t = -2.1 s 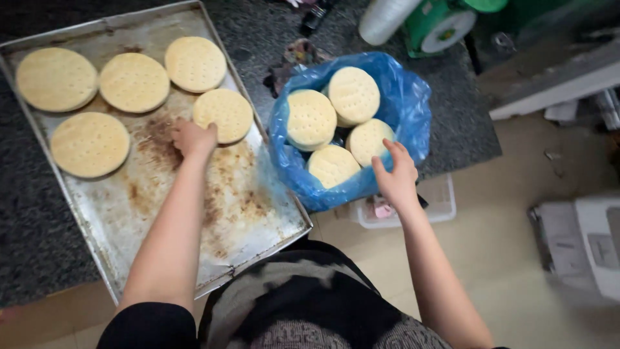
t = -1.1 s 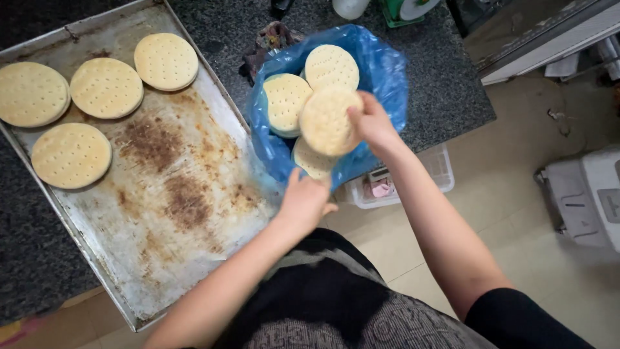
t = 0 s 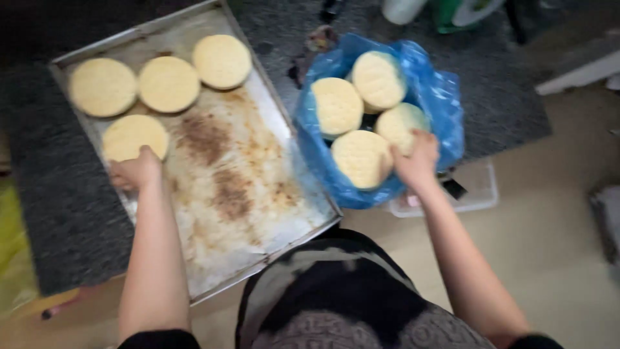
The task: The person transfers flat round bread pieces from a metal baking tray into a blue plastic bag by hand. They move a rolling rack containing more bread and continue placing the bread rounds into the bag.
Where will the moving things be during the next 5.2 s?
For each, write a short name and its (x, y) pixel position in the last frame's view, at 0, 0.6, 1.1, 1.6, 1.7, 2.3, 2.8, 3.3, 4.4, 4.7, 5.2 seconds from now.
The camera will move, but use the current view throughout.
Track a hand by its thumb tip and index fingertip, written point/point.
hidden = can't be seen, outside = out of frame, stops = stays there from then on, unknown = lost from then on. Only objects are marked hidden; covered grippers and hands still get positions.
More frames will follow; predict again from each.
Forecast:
pale round flatbread: (136, 141) (134, 106) (414, 120) (435, 119) (431, 119) (424, 123) (417, 123) stops
pale round flatbread: (169, 83) (169, 83) (169, 83) (169, 83) (169, 83) (169, 83) (183, 86) (180, 71) (368, 154) (370, 153) (375, 149)
blue plastic bag: (378, 121) (382, 120) (393, 116) (392, 111) (391, 111) (391, 114) (396, 118) (396, 118) (388, 121) (392, 120) (386, 114)
left hand: (146, 147)/(118, 155) (144, 111)/(122, 113) (403, 111)/(390, 99) (428, 136)/(428, 105) (435, 150)/(443, 120) (426, 147)/(435, 124) (187, 100)/(175, 102) (182, 73)/(173, 75) (334, 155)/(319, 144) (332, 159)/(315, 145) (163, 113)/(167, 115)
right hand: (392, 147)/(414, 129) (409, 141)/(426, 121) (472, 141)/(496, 115) (474, 139)/(488, 123) (472, 139)/(486, 123) (468, 132)/(486, 118) (420, 121)/(426, 108) (415, 128)/(417, 120) (385, 137)/(387, 125) (371, 147)/(377, 125) (379, 134)/(384, 117)

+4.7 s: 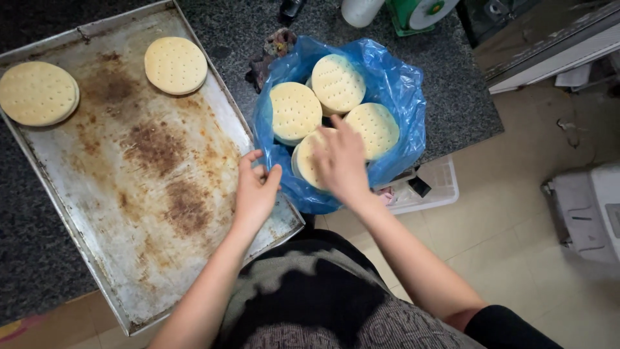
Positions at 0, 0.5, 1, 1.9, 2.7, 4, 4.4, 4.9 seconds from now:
pale round flatbread: (38, 93) (38, 93) (37, 79) (299, 97) (285, 95) stops
pale round flatbread: (175, 65) (175, 65) (175, 65) (175, 65) (184, 60) (339, 65) (342, 66) (341, 77)
blue plastic bag: (339, 123) (334, 117) (334, 117) (333, 119) (343, 112) (330, 115) (332, 116) (311, 125)
left hand: (278, 167)/(262, 153) (97, 126)/(102, 127) (43, 80)/(53, 88) (262, 118)/(249, 108) (174, 67)/(176, 75) (261, 109)/(243, 92) (257, 121)/(244, 106) (296, 174)/(291, 159)
right hand: (317, 152)/(322, 130) (324, 138)/(328, 121) (342, 121)/(340, 112) (314, 91)/(323, 77) (386, 108)/(388, 99) (353, 71)/(356, 72) (356, 78)/(360, 83) (336, 157)/(320, 147)

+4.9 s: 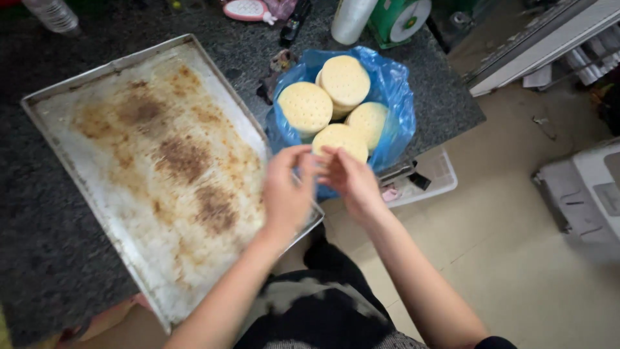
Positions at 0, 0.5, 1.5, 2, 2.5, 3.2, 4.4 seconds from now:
metal baking tray: hidden hidden hidden outside outside outside (175, 284)
left hand: (314, 161)/(309, 151) (169, 321)/(150, 310) outside outside outside outside (82, 297)/(99, 282)
right hand: (343, 153)/(328, 149) (281, 209)/(241, 227) outside outside outside outside (303, 338)/(302, 331)

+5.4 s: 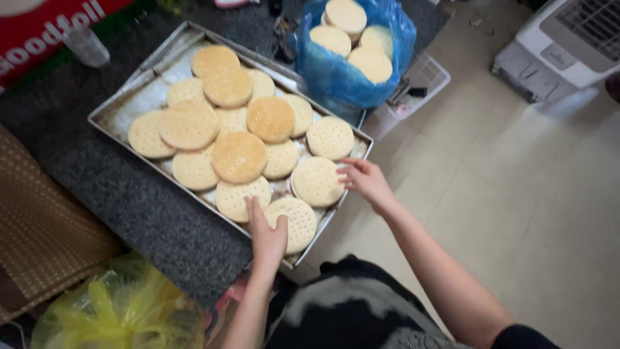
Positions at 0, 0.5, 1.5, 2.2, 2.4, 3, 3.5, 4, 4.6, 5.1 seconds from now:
pale round flatbread: (330, 138) (319, 143) (383, 37) (398, 25) (395, 27) (383, 29) stops
pale round flatbread: (318, 181) (318, 181) (318, 144) (372, 65) (367, 73) (353, 82) stops
golden-brown round flatbread: (270, 119) (270, 119) (270, 119) (270, 119) (270, 119) (270, 119) (270, 119) (270, 119) (248, 130) (239, 131)
pale round flatbread: (290, 225) (276, 231) (248, 260) stops
blue plastic bag: (355, 53) (355, 53) (355, 53) (355, 53) (355, 53) (355, 53) (365, 41) (362, 43) (368, 25) (368, 25)
left hand: (281, 218)/(250, 199) (286, 225)/(269, 205) (326, 138)/(299, 138) (377, 48)/(358, 47) (372, 56)/(351, 52) (412, 78)/(378, 48) (395, 80)/(391, 61) (358, 82)/(348, 86) (256, 145)/(252, 148) (240, 131)/(235, 135)
right hand: (349, 170)/(341, 163) (334, 143)/(333, 143) (402, 35)/(383, 36) (403, 34)/(405, 26) (399, 43)/(399, 43) (429, 55)/(421, 35) (422, 38)/(419, 30) (373, 21)/(375, 4) (378, 13)/(369, 4) (368, 38)/(358, 34)

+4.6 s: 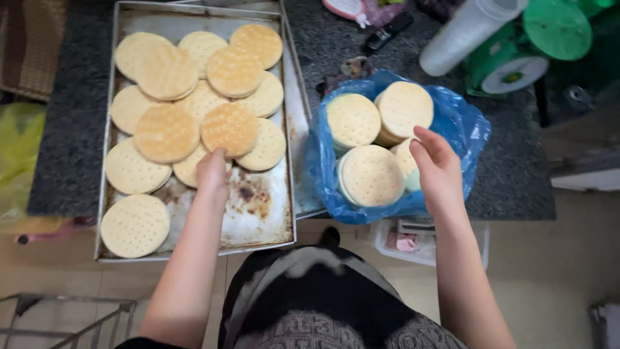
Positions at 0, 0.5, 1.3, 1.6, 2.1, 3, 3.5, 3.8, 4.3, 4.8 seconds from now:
golden-brown round flatbread: (230, 130) (229, 123) (382, 117) (353, 115) stops
golden-brown round flatbread: (166, 133) (166, 133) (166, 133) (166, 133) (160, 121) (337, 123) (372, 179) (368, 176) (376, 176) (376, 176)
pale round flatbread: (197, 166) (197, 166) (197, 166) (197, 166) (197, 166) (197, 166) (197, 166) (197, 166) (193, 154) (197, 130)
left hand: (226, 147)/(226, 146) (229, 124)/(228, 123) (330, 128)/(309, 115) (320, 115)/(323, 108) (199, 140)/(174, 133) (319, 136)/(299, 117) (330, 219)/(337, 213) (342, 215)/(345, 207) (192, 160)/(178, 156) (214, 141)/(198, 140)
right hand: (414, 145)/(418, 129) (377, 157)/(374, 146) (395, 111)/(411, 98) (362, 108)/(377, 98) (366, 109)/(389, 90) (380, 139)/(390, 105) (393, 173)/(392, 156) (387, 170)/(399, 153) (409, 157)/(418, 139) (395, 148)/(396, 134)

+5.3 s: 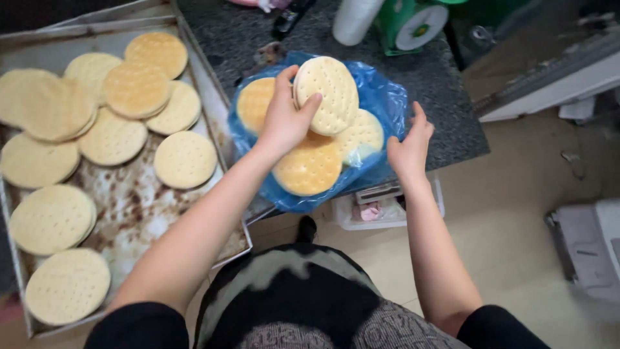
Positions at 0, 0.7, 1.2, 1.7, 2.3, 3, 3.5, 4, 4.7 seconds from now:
pale round flatbread: (326, 94) (366, 131) (352, 133) stops
pale round flatbread: (68, 286) (68, 286) (68, 286) (66, 291) (104, 220) (322, 88) (321, 84) (312, 97) (312, 97)
pale round flatbread: (185, 159) (185, 159) (185, 159) (185, 159) (185, 159) (185, 159) (183, 164) (188, 162) (335, 64)
left hand: (318, 94)/(296, 66) (354, 123)/(350, 106) (128, 146)/(110, 135) (65, 294)/(23, 282) (110, 230)/(58, 212) (227, 144)/(211, 130) (183, 175)/(160, 169) (184, 169)/(172, 167) (240, 132)/(232, 115)
right hand: (392, 139)/(417, 103) (397, 134)/(398, 112) (370, 112)/(374, 96) (252, 132)/(246, 120) (246, 162)/(241, 144) (332, 71)/(334, 55) (327, 71)/(332, 53) (314, 96)/(318, 75) (345, 53)/(354, 30)

